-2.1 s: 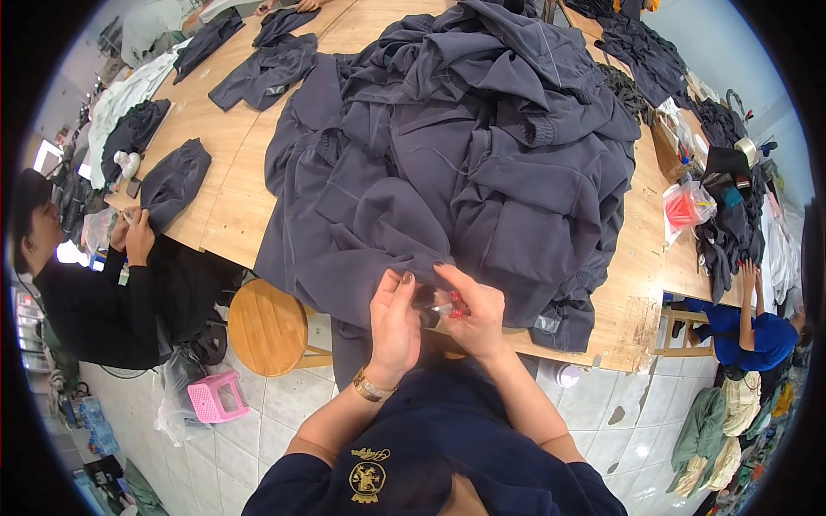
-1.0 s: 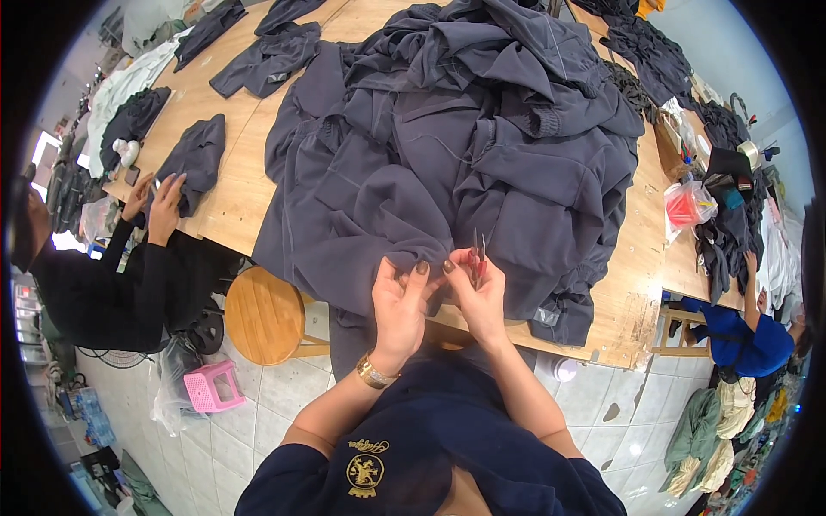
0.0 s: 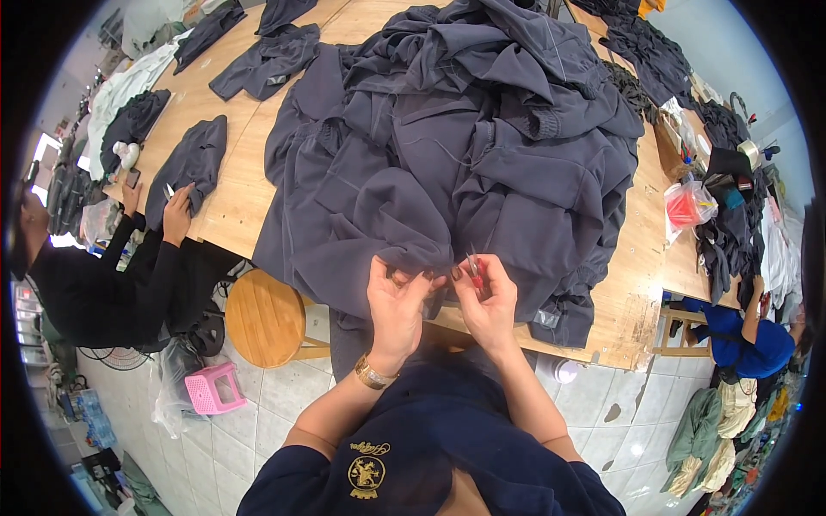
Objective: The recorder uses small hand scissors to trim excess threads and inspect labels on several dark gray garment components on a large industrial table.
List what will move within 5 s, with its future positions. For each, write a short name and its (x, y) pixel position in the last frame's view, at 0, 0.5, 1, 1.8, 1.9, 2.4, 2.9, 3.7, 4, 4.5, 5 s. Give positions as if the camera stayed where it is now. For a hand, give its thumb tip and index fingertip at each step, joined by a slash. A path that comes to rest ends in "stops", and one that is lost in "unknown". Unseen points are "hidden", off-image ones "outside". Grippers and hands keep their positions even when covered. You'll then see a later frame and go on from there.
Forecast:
red-handled thread snips: (474, 271) (469, 272) (453, 277) (457, 274) (454, 278) (453, 276) (449, 278) (458, 275) (460, 275) (488, 242) (485, 245)
left hand: (429, 271)/(411, 253) (426, 271)/(409, 253) (417, 268)/(406, 253) (416, 269)/(408, 250) (414, 269)/(407, 251) (415, 269)/(408, 251) (415, 268)/(413, 254) (408, 261)/(409, 253) (409, 265)/(417, 254) (426, 272)/(414, 255) (426, 258)/(427, 266)
right hand: (455, 274)/(463, 269) (452, 279)/(463, 269) (446, 285)/(458, 275) (446, 280)/(459, 275) (443, 284)/(457, 278) (442, 284)/(455, 279) (439, 284)/(454, 279) (446, 282)/(459, 279) (440, 279)/(459, 265) (474, 250)/(467, 261) (458, 253)/(449, 259)

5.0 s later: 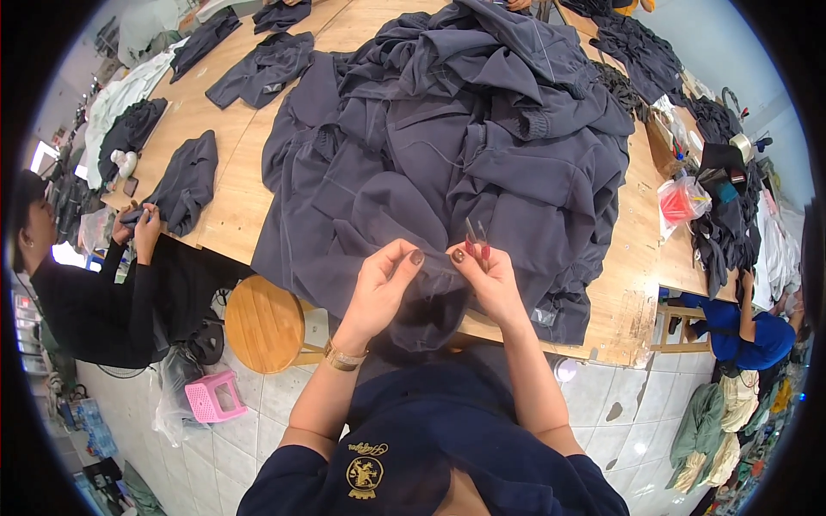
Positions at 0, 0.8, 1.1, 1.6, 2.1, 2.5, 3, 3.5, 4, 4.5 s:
red-handled thread snips: (480, 245) (472, 258) (464, 260) (479, 244) (475, 237) (487, 256) (467, 245) (469, 244) (438, 271) (437, 278)
dark gray jacket: (385, 232) (385, 221) (385, 220) (387, 218) (388, 220) (384, 221) (384, 221) (383, 221) (378, 217) (376, 220)
left hand: (422, 259)/(424, 267) (403, 246)/(418, 237) (404, 248)/(422, 243) (410, 252)/(426, 249) (431, 270)/(434, 261) (411, 248)/(430, 244) (412, 255)/(432, 242) (424, 264)/(425, 265) (415, 251)/(413, 256) (422, 254)/(420, 260)
right hand: (454, 254)/(445, 260) (445, 264)/(451, 265) (439, 263)/(449, 252) (448, 246)/(445, 252) (448, 245)/(451, 250) (465, 263)/(472, 264) (442, 254)/(443, 254) (444, 255)/(454, 260) (438, 282)/(456, 282) (432, 288)/(452, 286)

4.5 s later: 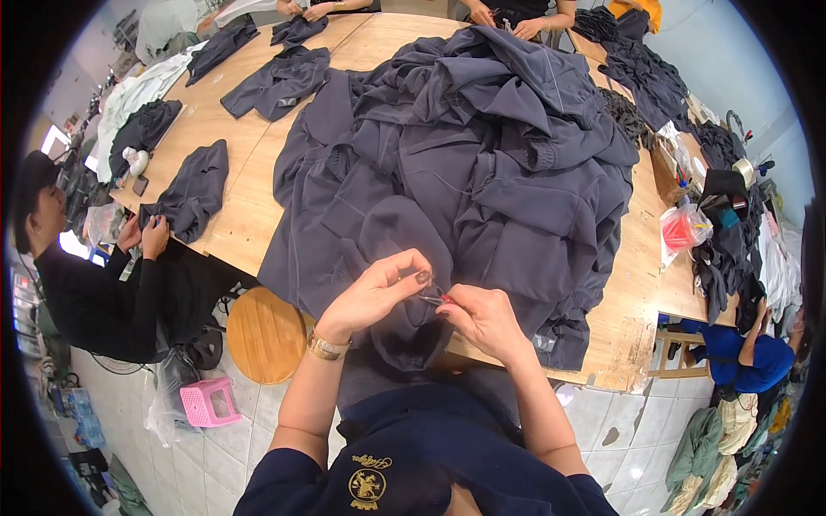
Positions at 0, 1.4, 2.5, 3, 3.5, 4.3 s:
red-handled thread snips: (441, 301) (293, 387) (296, 372) (309, 377) (314, 381) (325, 373)
dark gray jacket: (385, 241) (386, 254) stops
left hand: (428, 277)/(426, 282) (363, 195)/(367, 201) (371, 197)/(374, 202) stops
right hand: (435, 311)/(456, 309) (292, 418)/(287, 409) (297, 407)/(297, 407) (309, 401)/(303, 393) (310, 398)/(298, 390) (317, 382)/(314, 388)

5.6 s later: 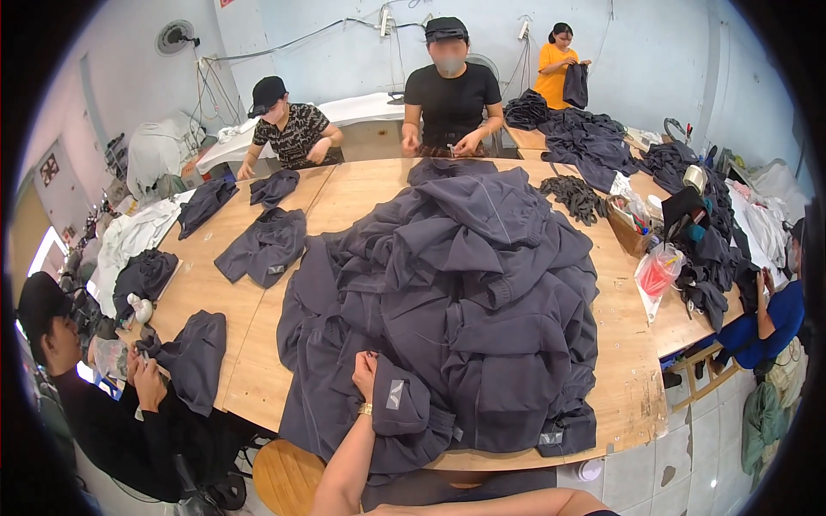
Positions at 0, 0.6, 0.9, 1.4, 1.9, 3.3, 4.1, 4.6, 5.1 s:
red-handled thread snips: hidden (363, 508) outside (361, 506) (421, 403) (459, 420) (445, 424) (445, 424) (459, 416)
dark gray jacket: (395, 402) (398, 401) (398, 402) (398, 405) (375, 423) (384, 406) stops
left hand: (368, 354)/(372, 357) (370, 354)/(373, 356) (370, 353)/(373, 355) (372, 352)/(374, 355) (367, 370)/(381, 387) (415, 422)/(424, 416) (418, 423)/(426, 420) stops
right hand: outside outside outside (367, 508)/(363, 511) (396, 410)/(403, 389) (454, 416)/(458, 418) (442, 433)/(455, 426) (438, 433)/(454, 428) (454, 417)/(458, 419)

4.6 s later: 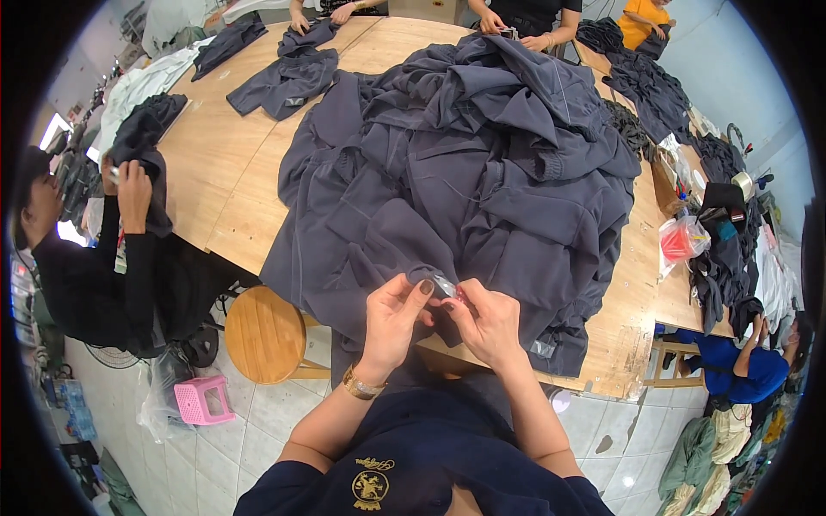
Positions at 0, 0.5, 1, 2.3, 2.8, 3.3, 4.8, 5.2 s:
red-handled thread snips: (452, 292) (469, 287) (437, 233) (504, 271) (488, 257) (496, 259) (496, 263) (478, 270)
dark gray jacket: (390, 250) (391, 251) (384, 257) (399, 258) (409, 241) (410, 231) (396, 243) (395, 245)
left hand: (426, 286)/(435, 282) (419, 282)/(428, 283) (396, 269)/(398, 260) (375, 267)/(351, 242) (434, 276)/(431, 271) (422, 264)/(425, 257) (438, 280)/(440, 273) (432, 279)/(437, 275)
right hand: (442, 300)/(460, 300) (465, 286)/(466, 291) (414, 273)/(432, 258) (472, 281)/(487, 282) (456, 285)/(465, 277) (461, 282)/(478, 275) (452, 282)/(473, 280) (469, 280)/(484, 284)

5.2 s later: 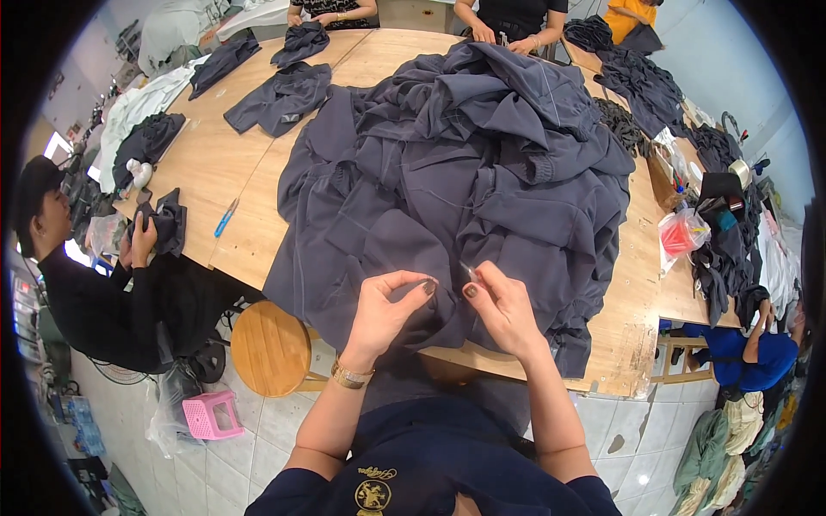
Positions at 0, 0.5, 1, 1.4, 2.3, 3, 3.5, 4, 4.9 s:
red-handled thread snips: (474, 276) (456, 292) (457, 293) (457, 295) (467, 274) (542, 262) (528, 273) (503, 279) (486, 305)
dark gray jacket: (391, 255) (390, 255) (391, 255) (392, 256) (392, 254) (415, 258) (423, 244) (410, 235) (401, 261)
left hand: (429, 287)/(434, 283) (429, 291)/(435, 283) (432, 294)/(437, 287) (433, 297)/(438, 287) (436, 296)/(441, 284) (387, 261)/(384, 241) (463, 295)/(459, 280) (451, 281)/(448, 278) (457, 293)/(439, 253)
right hand: (465, 286)/(481, 290) (452, 303)/(476, 302) (455, 305)/(479, 303) (452, 307)/(480, 302) (461, 292)/(482, 293) (504, 260)/(524, 268) (483, 297)/(508, 290) (477, 283)/(498, 275) (470, 311)/(492, 321)

